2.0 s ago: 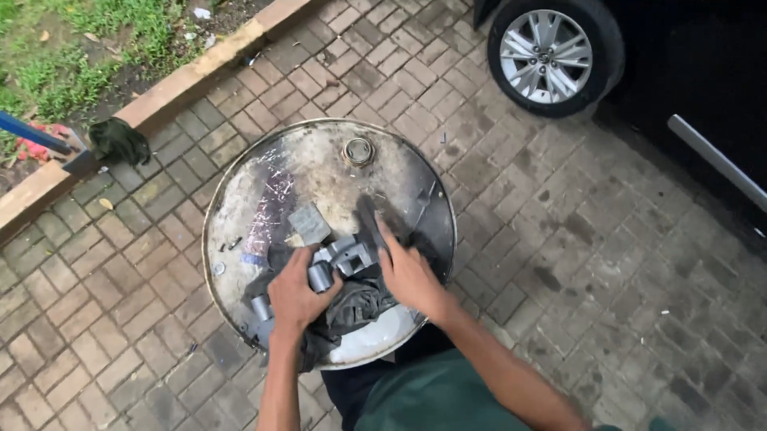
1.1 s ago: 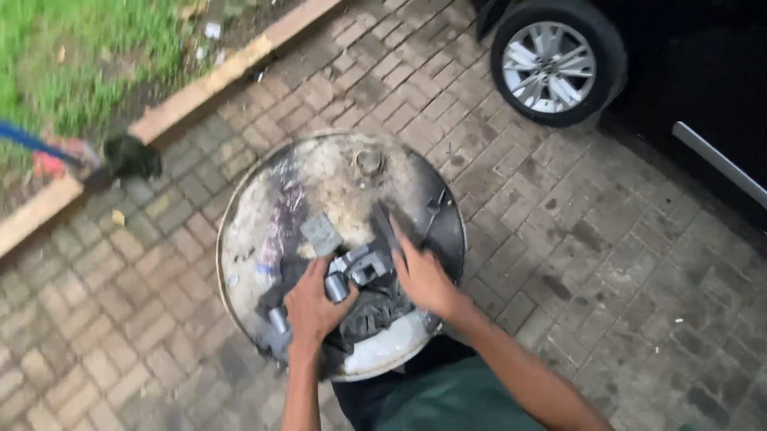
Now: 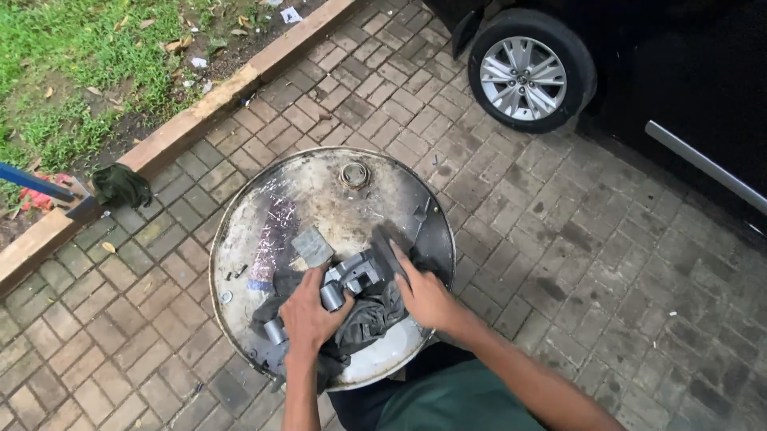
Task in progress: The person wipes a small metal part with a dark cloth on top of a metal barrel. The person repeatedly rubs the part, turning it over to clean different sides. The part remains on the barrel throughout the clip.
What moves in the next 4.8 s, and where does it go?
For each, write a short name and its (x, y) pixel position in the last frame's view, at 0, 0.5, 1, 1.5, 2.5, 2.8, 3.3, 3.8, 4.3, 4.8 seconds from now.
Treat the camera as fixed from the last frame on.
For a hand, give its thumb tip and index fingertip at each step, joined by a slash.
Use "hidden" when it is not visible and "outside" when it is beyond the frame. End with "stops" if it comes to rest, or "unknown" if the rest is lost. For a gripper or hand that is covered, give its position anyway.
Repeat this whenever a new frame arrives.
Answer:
silver metal part: (346, 278) (343, 275) (343, 275) (343, 274) (337, 269) (337, 274) (311, 292) (320, 284) (341, 278) (351, 288)
dark wire brush: (388, 255) (387, 259) (389, 262) (392, 265) (367, 298) (386, 293) (392, 272) (351, 236) (377, 234) (373, 233)
left hand: (348, 291)/(329, 269) (346, 290)/(328, 265) (346, 289)/(328, 267) (345, 292)/(328, 265) (339, 286)/(322, 263) (338, 290)/(323, 262) (302, 305)/(289, 277) (323, 298)/(308, 267) (343, 295)/(329, 267) (355, 304)/(334, 274)
right hand: (395, 277)/(393, 241) (394, 281)/(392, 244) (396, 282)/(393, 244) (404, 284)/(395, 251) (376, 322)/(369, 286) (400, 313)/(390, 279) (402, 295)/(398, 260) (359, 262)/(354, 225) (389, 256)/(380, 225) (379, 250)/(376, 221)

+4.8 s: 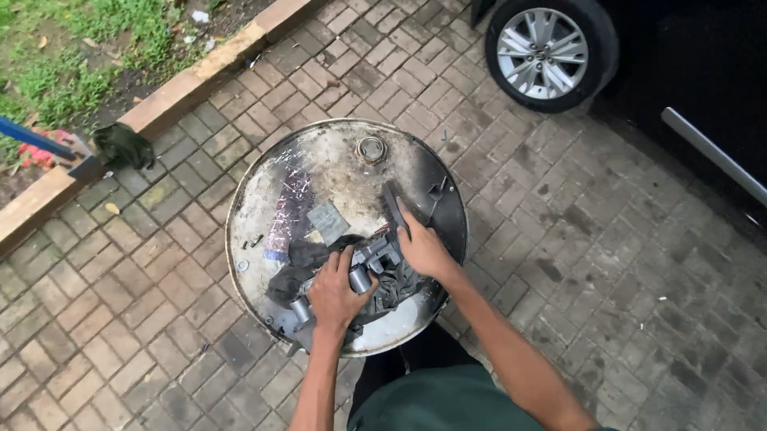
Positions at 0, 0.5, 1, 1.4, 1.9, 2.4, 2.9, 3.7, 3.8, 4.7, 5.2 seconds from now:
silver metal part: (369, 262) (371, 261) (367, 254) (369, 255) (372, 263) (365, 252) (361, 255) (356, 252) (355, 253) (353, 247) (358, 251)
dark wire brush: (395, 211) (404, 232) (409, 239) (405, 230) (409, 237) (396, 215) (414, 227) (396, 230) (388, 222) (386, 244) (395, 240)
left hand: (372, 278)/(353, 248) (374, 275)/(350, 245) (371, 272)/(350, 242) (374, 272)/(350, 243) (376, 282)/(355, 249) (371, 273)/(349, 240) (362, 274)/(346, 242) (357, 269)/(346, 239) (358, 273)/(345, 240) (363, 263)/(343, 237) (367, 266)/(346, 240)
right hand: (401, 228)/(397, 198) (409, 253)/(406, 224) (418, 259)/(411, 230) (410, 253)/(407, 224) (414, 261)/(410, 233) (403, 236)/(398, 212) (423, 239)/(414, 216) (403, 253)/(400, 218) (395, 242)/(395, 213) (390, 274)/(388, 236) (399, 265)/(398, 234)

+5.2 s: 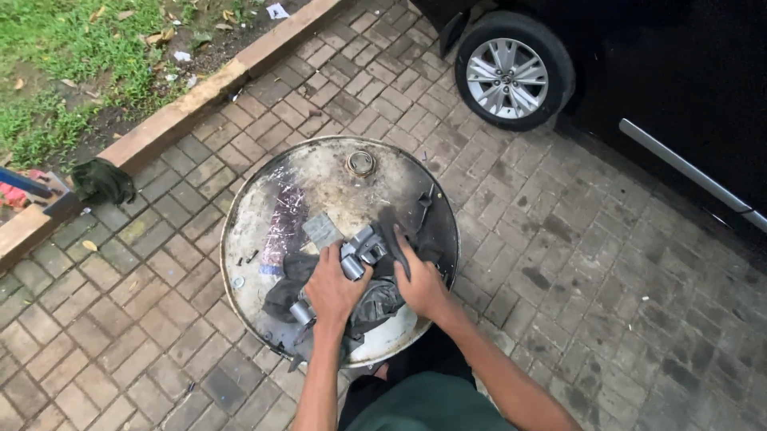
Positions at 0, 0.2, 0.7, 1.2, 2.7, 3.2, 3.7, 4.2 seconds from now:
silver metal part: (358, 253) (359, 254) (362, 257) (355, 250) (350, 261) (349, 263) (346, 262) (354, 254)
dark wire brush: (393, 239) (398, 253) (395, 228) (398, 231) (406, 262) (402, 260) (378, 268) (406, 259)
left hand: (368, 267)/(345, 244) (367, 269)/(346, 245) (371, 271)/(347, 248) (364, 264)/(338, 244) (355, 284)/(341, 245) (357, 283)/(345, 245) (357, 282)/(344, 243) (370, 272)/(340, 245)
right hand: (399, 263)/(396, 234) (405, 280)/(402, 245) (395, 251)/(404, 219) (398, 254)/(404, 220) (426, 287)/(403, 261) (423, 275)/(402, 261) (400, 280)/(374, 262) (416, 283)/(418, 249)

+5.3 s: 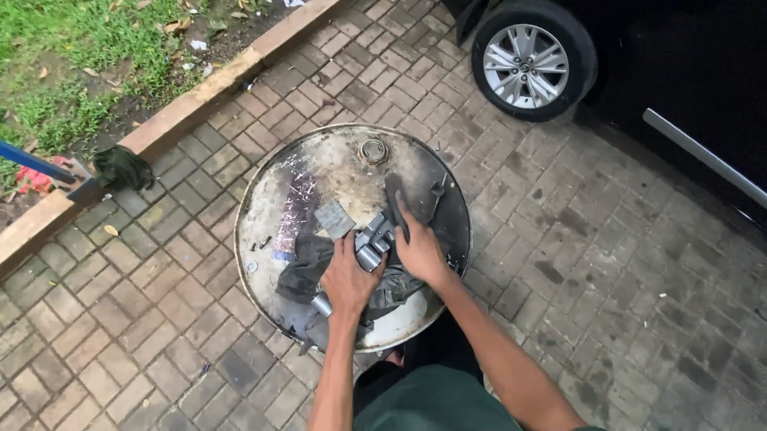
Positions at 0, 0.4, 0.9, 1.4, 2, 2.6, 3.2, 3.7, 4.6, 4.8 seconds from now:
dark wire brush: (397, 205) (398, 211) (400, 240) (410, 253) (406, 222) (407, 252) (394, 215) (399, 234) (400, 229) (403, 226)
right hand: (402, 233)/(399, 201) (402, 234)/(400, 201) (406, 262)/(402, 227) (411, 281)/(413, 243) (408, 250)/(408, 219) (408, 284)/(410, 246) (396, 241)/(397, 204) (403, 259)/(404, 224) (403, 256)/(404, 222) (406, 253)/(407, 216)

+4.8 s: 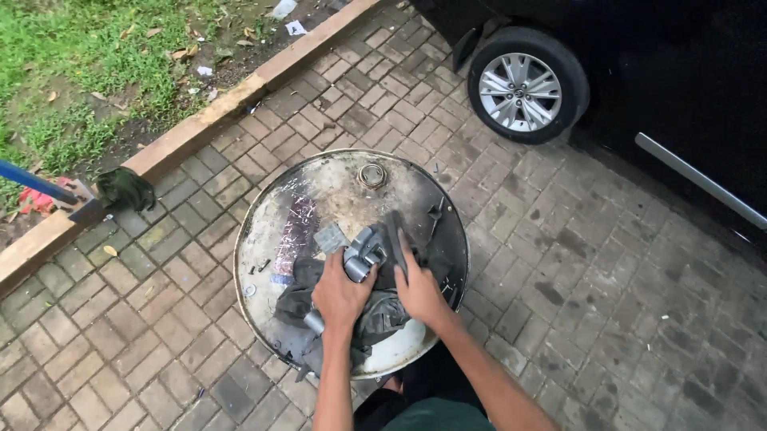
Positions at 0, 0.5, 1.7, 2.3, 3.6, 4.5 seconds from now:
dark wire brush: (397, 243) (397, 256) (401, 250) (398, 238) (412, 257) (402, 261)
right hand: (399, 270)/(400, 233) (400, 284)/(403, 244) (400, 281)/(400, 238) (399, 261)/(400, 226) (415, 277)/(415, 250) (413, 282)/(406, 253)

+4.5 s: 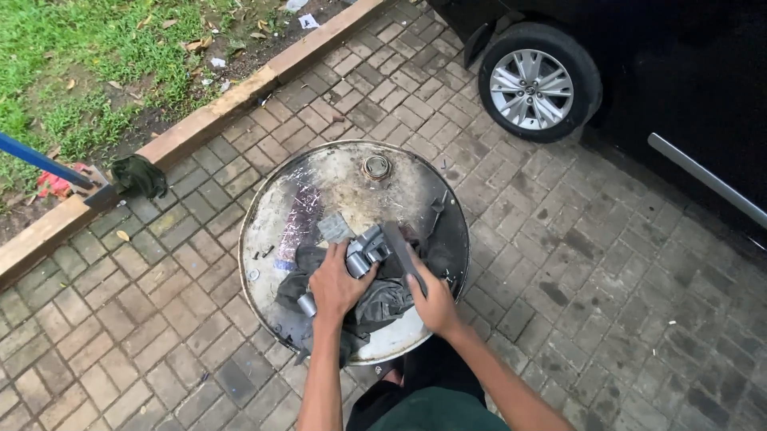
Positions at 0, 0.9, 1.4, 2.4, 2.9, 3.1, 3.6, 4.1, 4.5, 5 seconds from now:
dark wire brush: (403, 255) (403, 248) (393, 245) (402, 244) (418, 271) (401, 251) (403, 261) (407, 254) (410, 273) (403, 258)
right hand: (412, 277)/(407, 248) (405, 269)/(407, 237) (401, 267)/(401, 237) (412, 259)/(406, 251) (435, 285)/(431, 310) (413, 264)/(412, 286) (415, 278)/(407, 285) (418, 273)/(413, 298) (429, 283)/(431, 306) (423, 255)/(444, 261)

